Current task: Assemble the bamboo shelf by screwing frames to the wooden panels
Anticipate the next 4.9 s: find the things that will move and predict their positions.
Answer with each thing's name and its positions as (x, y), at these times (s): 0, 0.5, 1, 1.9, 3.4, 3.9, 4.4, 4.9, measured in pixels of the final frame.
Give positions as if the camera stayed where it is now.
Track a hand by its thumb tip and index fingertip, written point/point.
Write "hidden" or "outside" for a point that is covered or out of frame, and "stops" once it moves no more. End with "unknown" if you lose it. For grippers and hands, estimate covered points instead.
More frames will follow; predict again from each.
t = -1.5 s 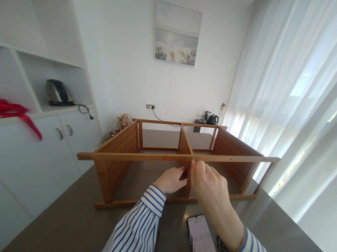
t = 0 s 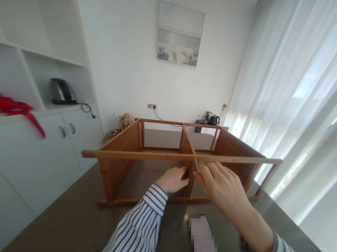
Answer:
right hand: (201, 173)/(204, 178) (206, 177)/(201, 174) (201, 170)/(199, 177) (198, 175)/(194, 172) (199, 173)/(192, 161) (200, 173)/(195, 164) (202, 171)/(197, 170) (202, 172)/(198, 176)

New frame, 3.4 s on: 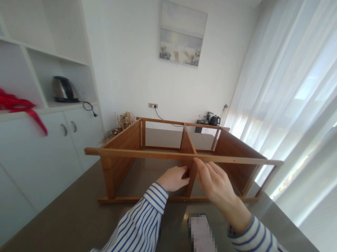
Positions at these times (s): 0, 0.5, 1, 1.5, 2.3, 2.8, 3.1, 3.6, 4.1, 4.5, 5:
silver Allen key: hidden (197, 160) (197, 161) (197, 162) (214, 199) (213, 210) (213, 210) (213, 211) (214, 211) (216, 214) (216, 216)
small metal screw: hidden hidden hidden hidden hidden (162, 235) hidden hidden hidden hidden (184, 237)
left hand: (190, 180)/(189, 177) (192, 179)/(189, 177) (192, 179)/(189, 177) (191, 180)/(188, 178) (189, 180)/(187, 178) (173, 207)/(169, 208) (166, 236)/(160, 234) (165, 237)/(163, 239) (166, 236)/(166, 238) (171, 237)/(171, 239) (182, 246)/(183, 250)
right hand: (199, 172)/(193, 160) (200, 172)/(196, 164) (203, 170)/(198, 169) (202, 171)/(199, 175) (215, 206)/(212, 210) (218, 218)/(213, 213) (219, 220)/(213, 214) (220, 223)/(213, 217) (221, 222)/(215, 218) (223, 221)/(217, 214) (193, 248)/(185, 245)

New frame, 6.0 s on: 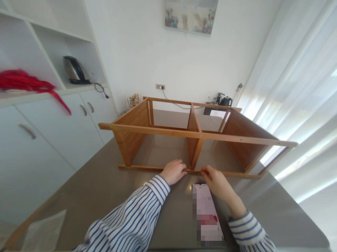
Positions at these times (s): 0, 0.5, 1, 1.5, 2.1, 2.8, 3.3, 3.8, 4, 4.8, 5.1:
bamboo shelf frame with panels: (194, 135) (196, 133) (198, 134) (199, 134) (200, 132) (199, 125) stops
left hand: (188, 172)/(185, 172) (190, 170)/(186, 170) (194, 172)/(191, 171) (194, 171)/(196, 168) (195, 166)/(197, 163) (197, 153)/(198, 151) stops
right hand: (204, 174)/(201, 174) (203, 166)/(200, 166) (204, 164)/(202, 164) (204, 164)/(202, 164) (206, 162)/(204, 160) (206, 164)/(202, 161) (204, 161)/(200, 159) (201, 158)/(199, 158) (200, 157)/(199, 159) (200, 160)/(201, 156) (203, 159)/(204, 151)

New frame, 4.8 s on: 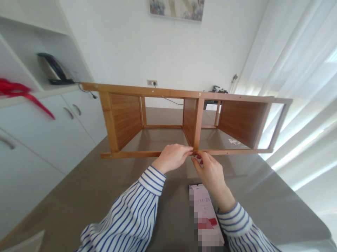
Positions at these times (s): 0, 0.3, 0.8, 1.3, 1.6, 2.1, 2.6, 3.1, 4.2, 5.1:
left hand: (192, 153)/(194, 152) (192, 153)/(193, 151) (190, 154)/(192, 152) (190, 156)/(192, 154) (189, 155)/(191, 155) (191, 156)/(192, 156) (191, 156)/(191, 157) (191, 156)/(190, 160) stops
right hand: (196, 160)/(197, 155) (199, 158)/(200, 149) (198, 158)/(193, 157) (196, 159)/(190, 158) (196, 158)/(190, 158) (196, 159)/(190, 158) (200, 161)/(197, 152) (195, 161)/(193, 161) stops

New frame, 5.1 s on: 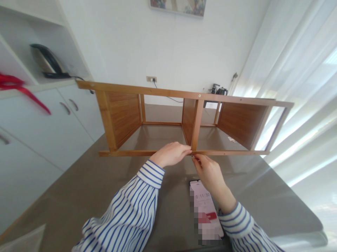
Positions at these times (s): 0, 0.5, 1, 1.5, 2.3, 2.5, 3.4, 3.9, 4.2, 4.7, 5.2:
silver Allen key: hidden hidden hidden (211, 176) (212, 174) (212, 171) (196, 166) (192, 160) stops
right hand: (196, 160)/(194, 158) (194, 157)/(193, 157) (194, 158)/(193, 157) (212, 172)/(212, 175) (218, 177)/(218, 181) (215, 176)/(214, 177) (199, 173)/(197, 171) (198, 169)/(194, 167) (197, 169)/(194, 167) (198, 168)/(194, 166) (193, 166)/(194, 168)

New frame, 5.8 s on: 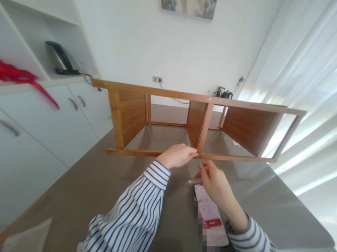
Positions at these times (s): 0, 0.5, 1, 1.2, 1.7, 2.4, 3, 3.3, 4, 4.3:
right hand: (201, 166)/(200, 170) (196, 168)/(197, 169) (194, 171)/(195, 168) (196, 174)/(194, 167) (200, 168)/(196, 166) (203, 169)/(199, 165) (201, 171)/(198, 166) (203, 175)/(196, 164) (203, 168)/(197, 165) (202, 169)/(198, 168)

